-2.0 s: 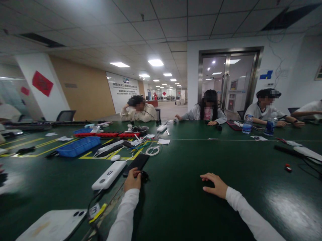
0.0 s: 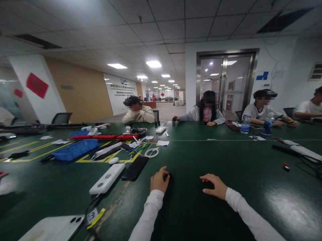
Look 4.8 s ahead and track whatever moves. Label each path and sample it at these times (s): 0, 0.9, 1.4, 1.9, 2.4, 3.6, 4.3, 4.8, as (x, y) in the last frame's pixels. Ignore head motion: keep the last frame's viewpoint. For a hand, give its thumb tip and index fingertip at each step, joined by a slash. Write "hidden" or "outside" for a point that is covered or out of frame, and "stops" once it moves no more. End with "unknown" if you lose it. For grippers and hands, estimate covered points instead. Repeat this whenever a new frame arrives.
small black device with metal clip: (167, 177) (204, 182) (204, 181) (179, 173) (148, 175) (150, 175) (151, 175) (157, 175)
left hand: (167, 176)/(167, 167) (191, 171)/(187, 164) (192, 173)/(188, 164) (178, 175)/(180, 165) (145, 173)/(141, 165) (147, 173)/(146, 170) (149, 172)/(147, 170) (157, 174)/(157, 169)

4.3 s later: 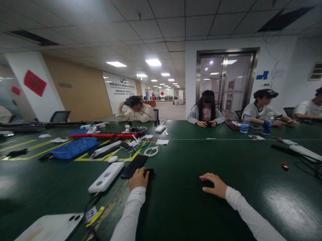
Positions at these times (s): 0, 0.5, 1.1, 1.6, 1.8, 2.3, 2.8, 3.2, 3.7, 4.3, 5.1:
small black device with metal clip: (150, 173) (156, 173) (204, 181) (204, 182) (204, 182) (191, 178) (145, 176) (146, 177) (147, 177) stops
left hand: (148, 171)/(146, 169) (156, 173)/(156, 168) (201, 184)/(204, 176) (181, 165)/(179, 163) (182, 166)/(180, 162) (190, 182)/(195, 173) (145, 176)/(146, 168) (142, 174)/(141, 168) (143, 175)/(141, 169) (145, 174)/(143, 170) (146, 174)/(147, 172)

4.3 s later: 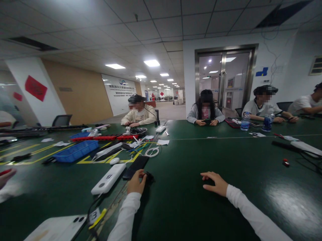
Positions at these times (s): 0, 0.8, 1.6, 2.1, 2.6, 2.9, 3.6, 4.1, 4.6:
small black device with metal clip: (149, 177) (150, 177) (151, 177) (150, 178) (175, 178) (202, 181) (204, 180) (205, 180) (175, 171)
left hand: (146, 175)/(144, 171) (148, 175)/(148, 173) (148, 175)/(150, 173) (149, 175)/(149, 175) (176, 178)/(177, 174) (198, 183)/(200, 177) (195, 175)/(194, 168) (198, 181)/(202, 174) (175, 173)/(178, 165)

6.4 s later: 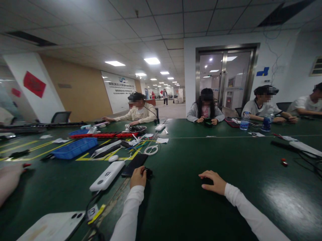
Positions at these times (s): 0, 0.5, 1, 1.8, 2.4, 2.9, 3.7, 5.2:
small black device with metal clip: (148, 173) (150, 172) (151, 172) (201, 177) (203, 177) (175, 168) (149, 171) (159, 171)
left hand: (145, 170)/(145, 167) (148, 170)/(148, 166) (151, 170)/(150, 169) (198, 177)/(200, 169) (193, 172)/(194, 164) (175, 170)/(178, 162) (148, 169)/(144, 162) (160, 171)/(160, 166)

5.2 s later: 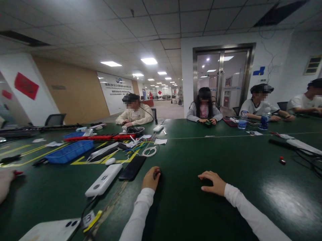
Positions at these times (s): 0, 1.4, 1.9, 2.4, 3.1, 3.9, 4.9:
small black device with metal clip: (157, 174) (206, 179) (160, 173) (141, 175) (142, 176) (145, 176) (146, 177)
left hand: (159, 174)/(159, 169) (200, 179)/(204, 171) (160, 173)/(162, 164) (139, 173)/(137, 166) (142, 175)/(141, 168) (143, 174)/(142, 172) (144, 174)/(144, 173)

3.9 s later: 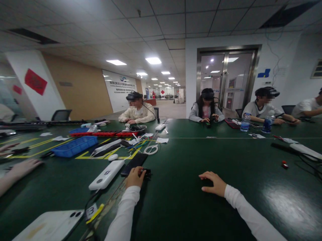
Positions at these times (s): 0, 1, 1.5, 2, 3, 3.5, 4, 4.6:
small black device with metal clip: (146, 173) (147, 173) (148, 174) (185, 178) (203, 180) (190, 173) (150, 169) (148, 171)
left hand: (145, 171)/(143, 169) (146, 170)/(145, 170) (147, 171)/(148, 169) (188, 180)/(190, 172) (183, 166)/(179, 160) (188, 176)/(192, 168) (149, 170)/(149, 162) (146, 170)/(146, 166)

